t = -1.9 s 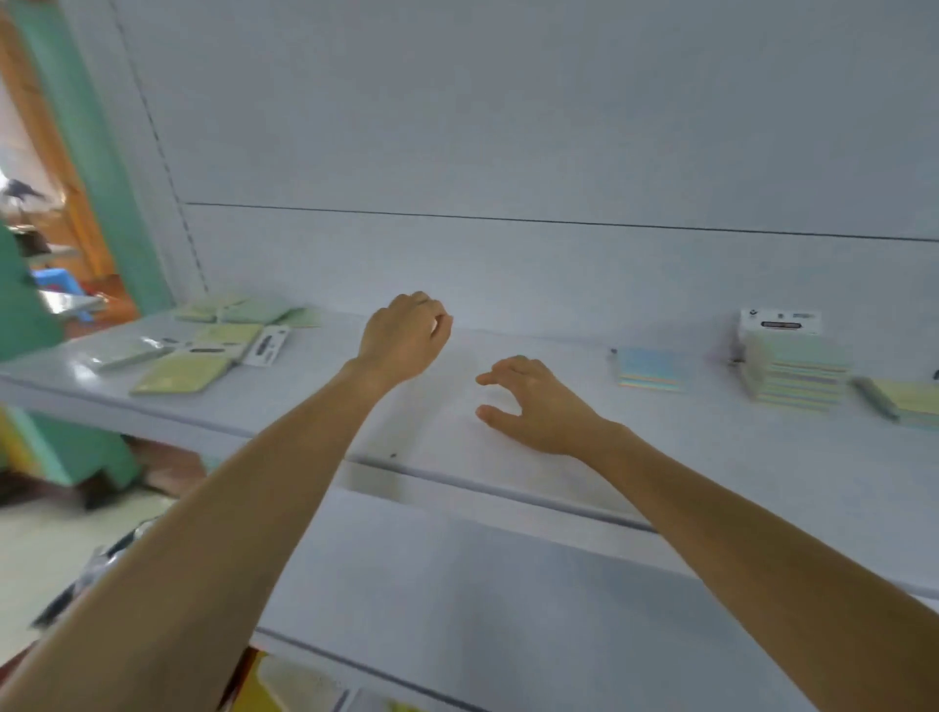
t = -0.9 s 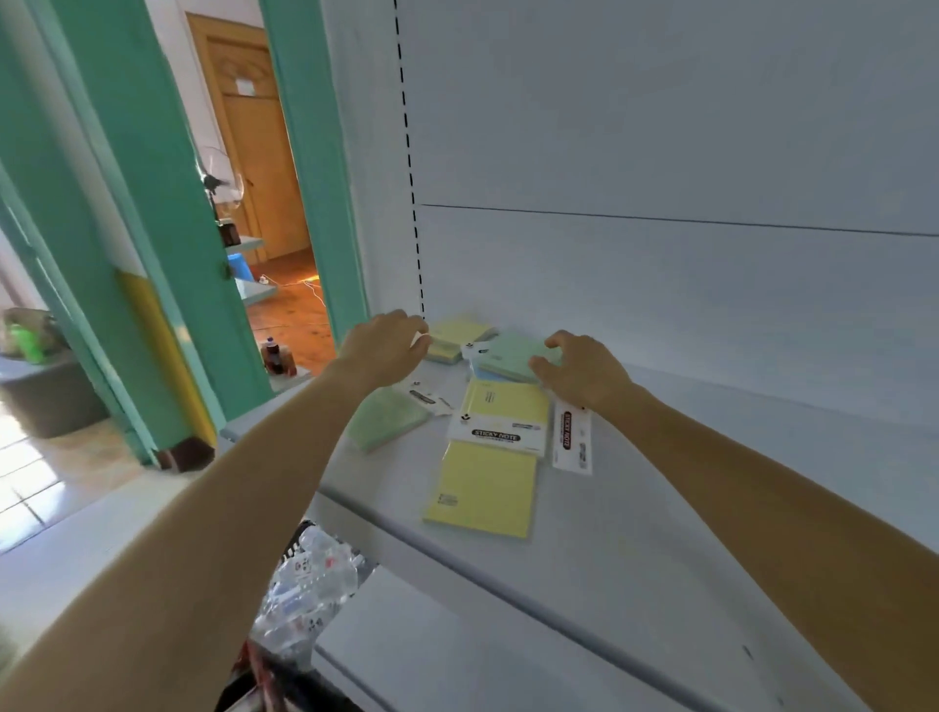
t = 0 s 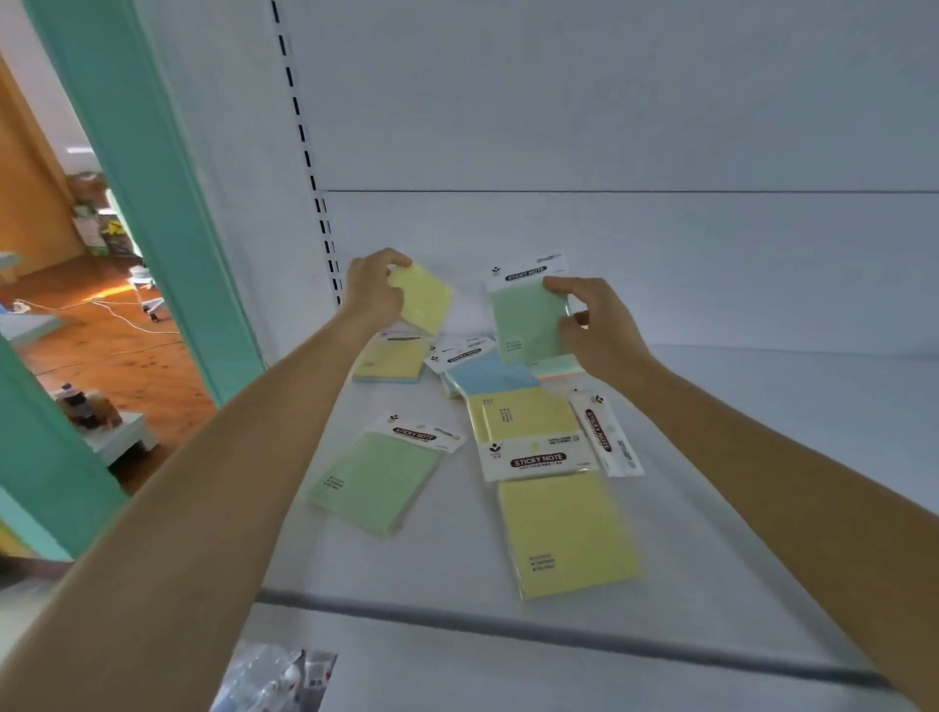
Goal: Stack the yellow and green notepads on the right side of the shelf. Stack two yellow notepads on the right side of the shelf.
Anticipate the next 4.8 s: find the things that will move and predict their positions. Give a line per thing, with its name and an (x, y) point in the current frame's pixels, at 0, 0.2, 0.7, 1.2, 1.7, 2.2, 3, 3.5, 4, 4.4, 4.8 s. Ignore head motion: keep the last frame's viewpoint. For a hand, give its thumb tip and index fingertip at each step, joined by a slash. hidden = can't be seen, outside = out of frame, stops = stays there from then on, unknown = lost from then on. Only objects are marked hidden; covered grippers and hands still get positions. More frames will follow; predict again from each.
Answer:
yellow sticky note pack: (421, 295) (472, 271) (892, 341) outside outside outside outside outside outside outside outside
green sticky note pack: (530, 314) (618, 311) outside outside outside outside outside stops
left hand: (388, 289)/(404, 261) (448, 278)/(456, 246) (874, 351)/(874, 305) outside outside outside outside outside outside outside outside
right hand: (573, 316)/(549, 275) (669, 322)/(646, 274) outside outside outside outside outside outside outside outside outside

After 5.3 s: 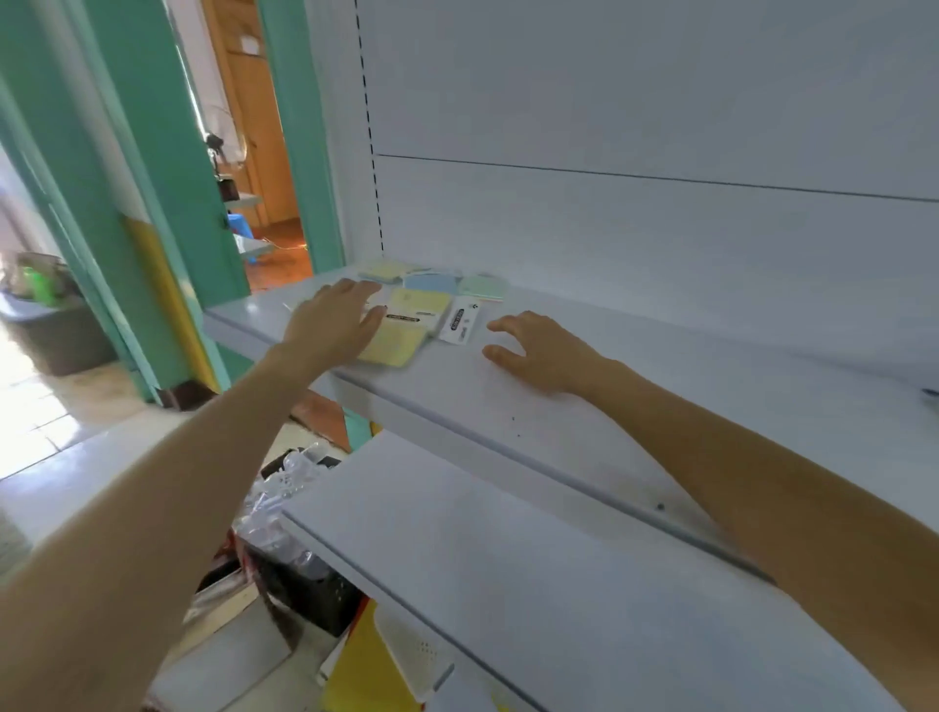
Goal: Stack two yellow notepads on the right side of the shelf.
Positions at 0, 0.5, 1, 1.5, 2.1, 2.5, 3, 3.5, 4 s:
yellow sticky note pack: (387, 270) (387, 270) (395, 271) (390, 257) (393, 234) (395, 228) (619, 288) outside outside
yellow sticky note pack: (393, 341) (393, 341) (396, 330) (389, 304) (384, 301) (385, 299) (734, 433) outside outside
left hand: (380, 305)/(376, 283) (352, 263)/(352, 251) (392, 266)/(381, 256) (381, 256)/(389, 230) (385, 240)/(391, 208) (392, 233)/(394, 200) (610, 290)/(609, 248) outside outside
right hand: (484, 349)/(489, 329) (415, 304)/(429, 295) (412, 307)/(435, 292) (417, 284)/(451, 254) (402, 309)/(456, 280) (429, 320)/(440, 285) (783, 474)/(784, 404) outside outside

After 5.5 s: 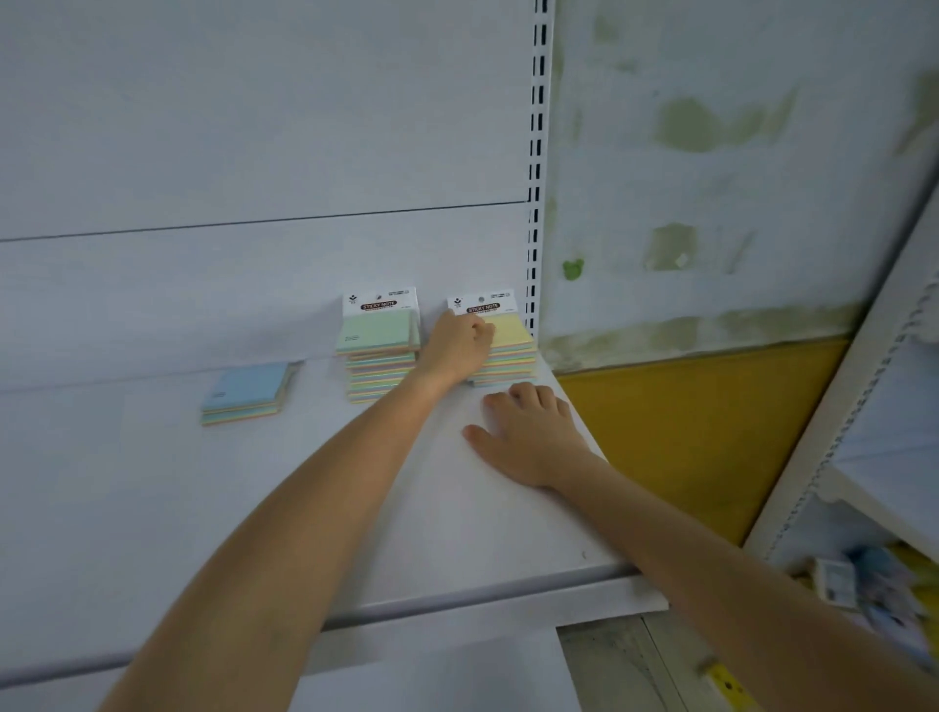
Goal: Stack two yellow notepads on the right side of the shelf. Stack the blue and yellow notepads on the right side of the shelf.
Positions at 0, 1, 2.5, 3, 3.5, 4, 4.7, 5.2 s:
yellow sticky note pack: (500, 327) (480, 333) stops
blue sticky note pack: hidden hidden hidden outside outside outside outside (152, 362)
yellow sticky note pack: outside outside outside outside outside outside outside (167, 449)
left hand: (481, 328)/(484, 349) (94, 419)/(107, 374) outside outside outside outside outside (104, 363)/(127, 333)
right hand: (469, 424)/(491, 409) (147, 508)/(165, 452) outside outside outside outside (13, 481)/(15, 409) (243, 477)/(252, 408)

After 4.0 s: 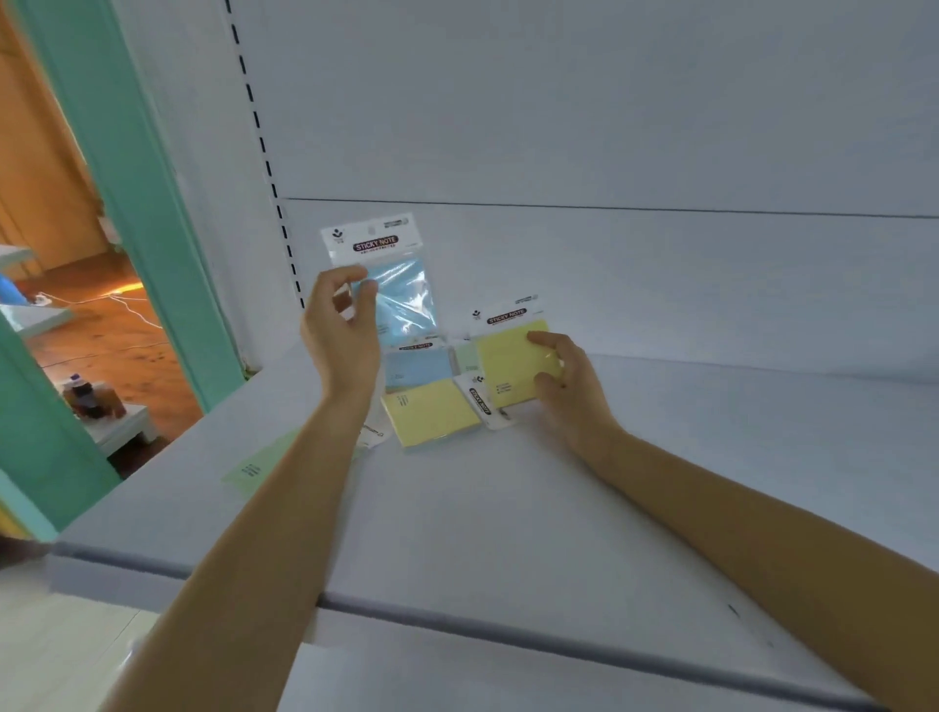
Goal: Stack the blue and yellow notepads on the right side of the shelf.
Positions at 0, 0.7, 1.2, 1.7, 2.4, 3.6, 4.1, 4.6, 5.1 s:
blue sticky note pack: (390, 292) (869, 377) outside outside outside stops
yellow sticky note pack: (516, 358) outside outside outside outside outside outside stops
left hand: (367, 281)/(367, 271) (825, 370)/(826, 327) outside outside outside outside outside (611, 383)/(574, 362) (375, 365)/(363, 347)
right hand: (548, 380)/(528, 334) outside outside outside outside outside outside (736, 487)/(682, 442) (464, 408)/(467, 376)

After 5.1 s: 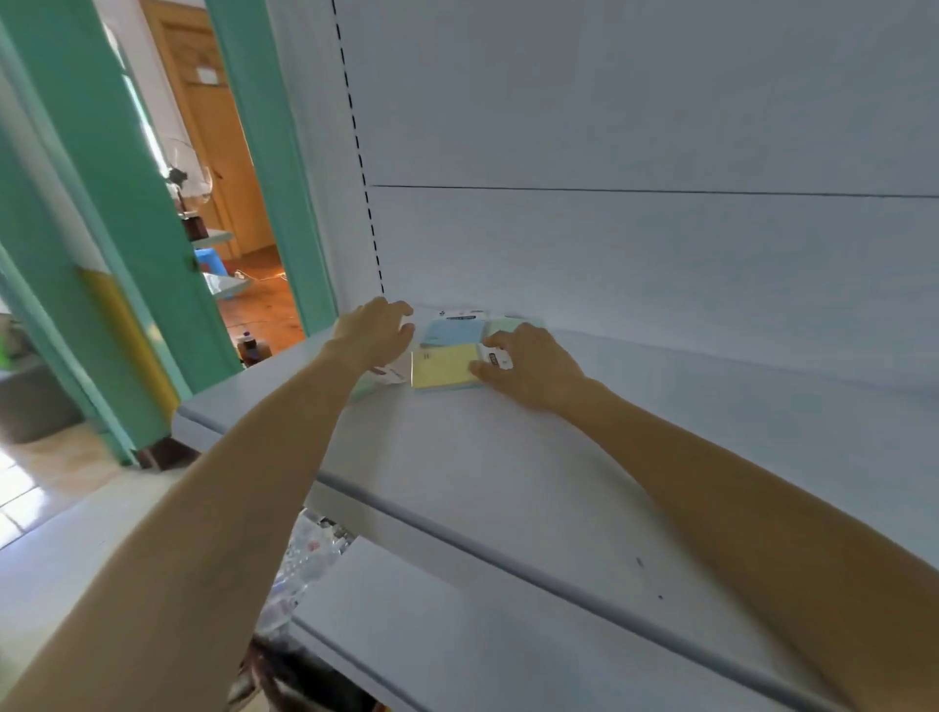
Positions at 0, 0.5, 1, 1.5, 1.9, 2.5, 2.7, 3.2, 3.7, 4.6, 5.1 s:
blue sticky note pack: (453, 330) (454, 333) (449, 326) (442, 268) (654, 295) outside outside outside stops
yellow sticky note pack: (448, 366) (458, 369) (501, 370) (541, 355) (825, 414) outside outside outside outside outside outside
left hand: (409, 322)/(406, 309) (449, 325)/(440, 307) (425, 312)/(442, 289) (422, 274)/(436, 244) (617, 289)/(635, 253) outside outside outside outside unknown
right hand: (467, 364)/(485, 342) (490, 368)/(476, 347) (523, 376)/(522, 350) (532, 370)/(544, 334) (891, 432)/(852, 378) outside outside outside unknown

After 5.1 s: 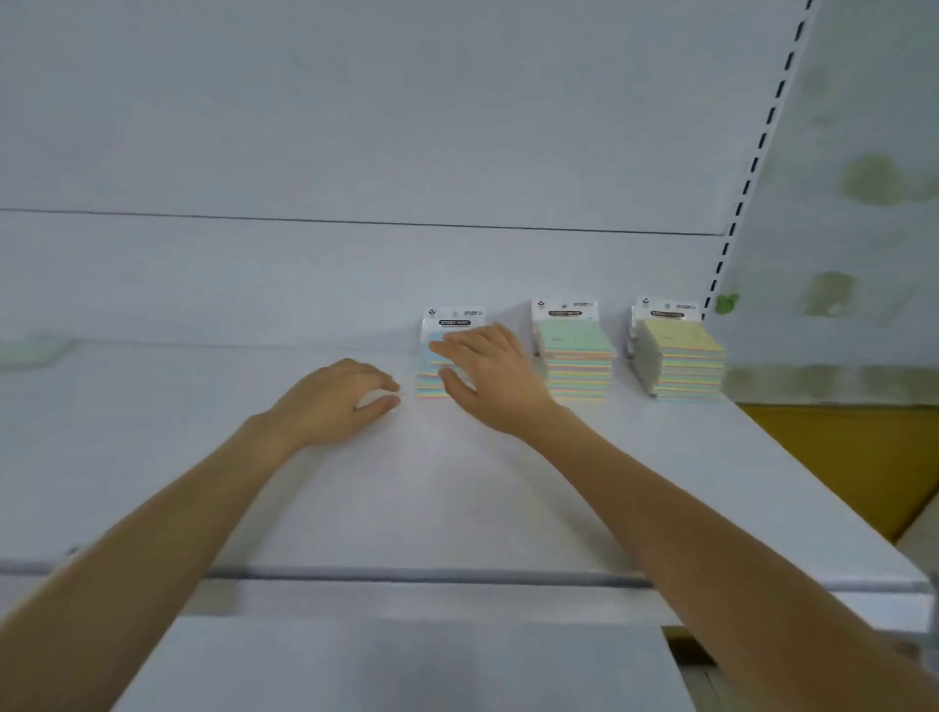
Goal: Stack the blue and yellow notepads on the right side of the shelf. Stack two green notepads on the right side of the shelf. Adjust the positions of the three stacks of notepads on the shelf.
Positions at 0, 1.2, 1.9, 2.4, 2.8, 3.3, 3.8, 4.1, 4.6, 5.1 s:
green sticky note pack: hidden outside outside (114, 346) (335, 360) (523, 303) (581, 320) (573, 328) hidden hidden
green sticky note pack: (29, 352) (18, 345) (62, 362) (205, 398) (454, 451) (618, 418) (670, 309) (604, 293) (572, 310) (572, 313)
left hand: (402, 393)/(402, 381) outside outside (69, 341)/(107, 315) (302, 370)/(319, 327) (514, 316)/(502, 282) (579, 325)/(564, 308) (543, 313)/(535, 304) (448, 335)/(454, 323) (457, 395)/(450, 350)
right hand: (445, 376)/(440, 367) outside/(33, 330) (26, 371)/(70, 335) (163, 423)/(217, 371) (444, 486)/(478, 431) (624, 450)/(651, 399) (679, 332)/(700, 292) (613, 306)/(629, 275) (581, 298)/(588, 263) (462, 391)/(483, 344)

